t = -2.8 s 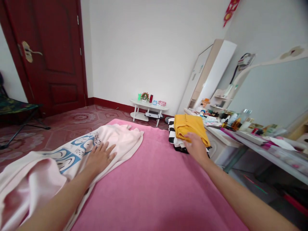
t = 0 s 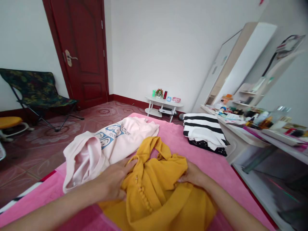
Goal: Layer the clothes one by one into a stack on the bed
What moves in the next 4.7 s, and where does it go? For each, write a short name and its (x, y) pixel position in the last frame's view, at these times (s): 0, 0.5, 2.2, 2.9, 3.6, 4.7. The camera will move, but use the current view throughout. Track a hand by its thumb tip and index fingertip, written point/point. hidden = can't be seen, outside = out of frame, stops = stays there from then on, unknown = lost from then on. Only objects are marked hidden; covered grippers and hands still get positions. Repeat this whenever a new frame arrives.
mustard yellow top: (156, 186) (129, 144) (118, 140) stops
black and white striped top: (204, 129) (204, 129) (165, 183) (159, 188) (166, 173) (170, 201)
right hand: (178, 180)/(173, 161) (165, 121)/(164, 116) (176, 207)/(176, 204) (200, 163)/(200, 166) (221, 145)/(230, 146) (218, 197)/(205, 169)

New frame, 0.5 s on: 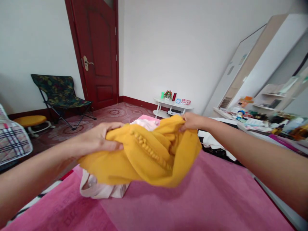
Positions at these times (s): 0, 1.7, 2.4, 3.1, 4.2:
mustard yellow top: (147, 153) (134, 146) stops
black and white striped top: (214, 141) (184, 200) (173, 200) (183, 186) (187, 219)
right hand: (180, 127)/(179, 121) outside/(202, 230) (220, 177)/(220, 179) (249, 158)/(263, 162) (248, 223)/(228, 185)

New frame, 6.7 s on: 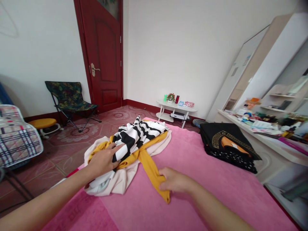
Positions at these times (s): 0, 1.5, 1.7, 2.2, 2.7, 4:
mustard yellow top: (142, 159) (141, 141) stops
black and white striped top: (132, 138) (120, 143) stops
black top with gold and orange print: (227, 141) (226, 139) (226, 140) (225, 128) (183, 200) outside
left hand: (118, 159)/(124, 144) (178, 160)/(178, 154) (178, 160)/(178, 154) (172, 149)/(171, 145) (150, 186)/(150, 170) (154, 184)/(149, 183)
right hand: (162, 180)/(157, 177) (251, 154)/(258, 152) (251, 155)/(254, 156) (239, 119)/(232, 119) (211, 171)/(208, 161) outside

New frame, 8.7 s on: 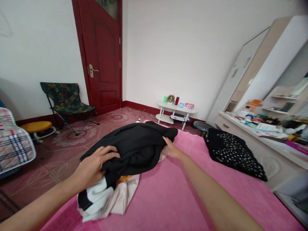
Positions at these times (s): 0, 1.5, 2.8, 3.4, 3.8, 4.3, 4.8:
black top with gold and orange print: (132, 148) hidden (125, 149) stops
black top with polka dot sleeves: (233, 153) (233, 153) (231, 149) outside (201, 230) (215, 159) outside
right hand: (165, 153)/(163, 139) (183, 176)/(179, 171) (235, 159)/(237, 156) (232, 196)/(228, 195) (217, 190)/(216, 182) outside (303, 204)/(300, 203)

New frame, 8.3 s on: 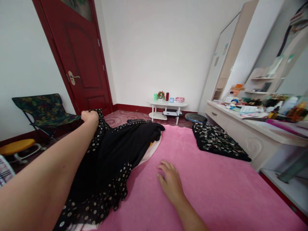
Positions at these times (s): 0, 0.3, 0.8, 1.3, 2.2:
black top with polka dot sleeves: hidden (120, 156) (103, 168) (100, 164) (96, 165)
right hand: (162, 174)/(158, 168) (162, 174)/(157, 168) (162, 174)/(157, 169) (162, 174)/(158, 170) (180, 164)/(179, 159)

